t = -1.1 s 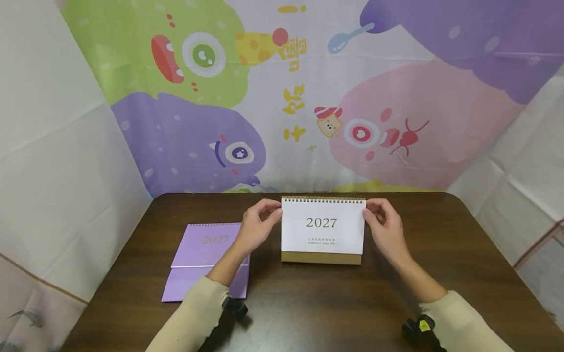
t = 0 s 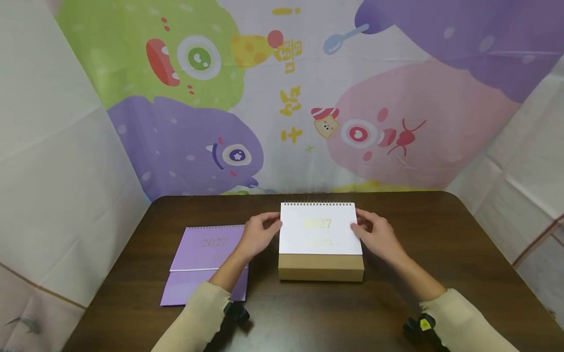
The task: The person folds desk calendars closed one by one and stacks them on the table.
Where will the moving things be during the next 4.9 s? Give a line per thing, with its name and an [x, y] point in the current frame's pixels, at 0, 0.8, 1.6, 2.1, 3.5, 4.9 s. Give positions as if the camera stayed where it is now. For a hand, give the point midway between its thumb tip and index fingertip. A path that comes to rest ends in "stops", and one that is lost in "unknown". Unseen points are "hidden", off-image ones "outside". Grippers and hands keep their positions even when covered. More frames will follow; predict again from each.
white 2027 desk calendar with tan base: [320, 241] [319, 245] [320, 249] stops
left hand: [279, 217] [280, 226] [281, 231] [281, 230] [302, 231] [306, 243]
right hand: [347, 216] [343, 224] [339, 230] [338, 230] [319, 230] [313, 243]

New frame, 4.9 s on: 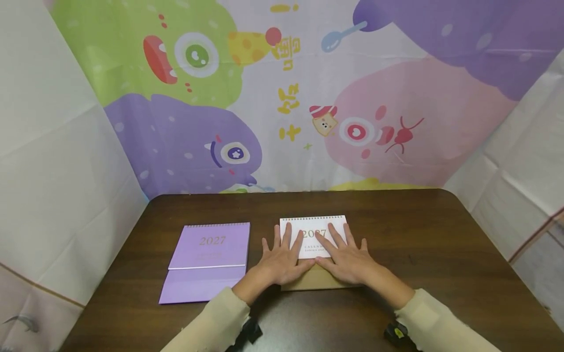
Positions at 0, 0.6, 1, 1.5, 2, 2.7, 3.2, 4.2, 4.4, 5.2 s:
right hand: [311, 241] [311, 242] [311, 243] [311, 243] [311, 242] [328, 233] [335, 228] stops

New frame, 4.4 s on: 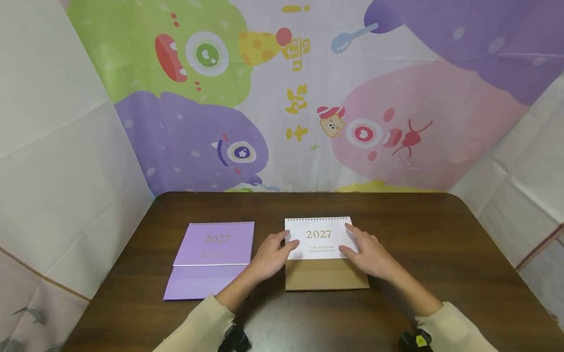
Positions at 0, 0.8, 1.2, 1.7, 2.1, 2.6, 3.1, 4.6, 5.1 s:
white 2027 desk calendar with tan base: [323, 251] [322, 249] [321, 246] [321, 247] [319, 246] [315, 244] [304, 245] [269, 249] [256, 252]
left hand: [291, 232] [290, 230] [289, 233] [291, 242] [290, 242] [285, 239] [276, 239] [244, 238] [234, 241]
right hand: [336, 232] [336, 230] [336, 232] [334, 241] [332, 240] [329, 240] [319, 242] [288, 246] [275, 248]

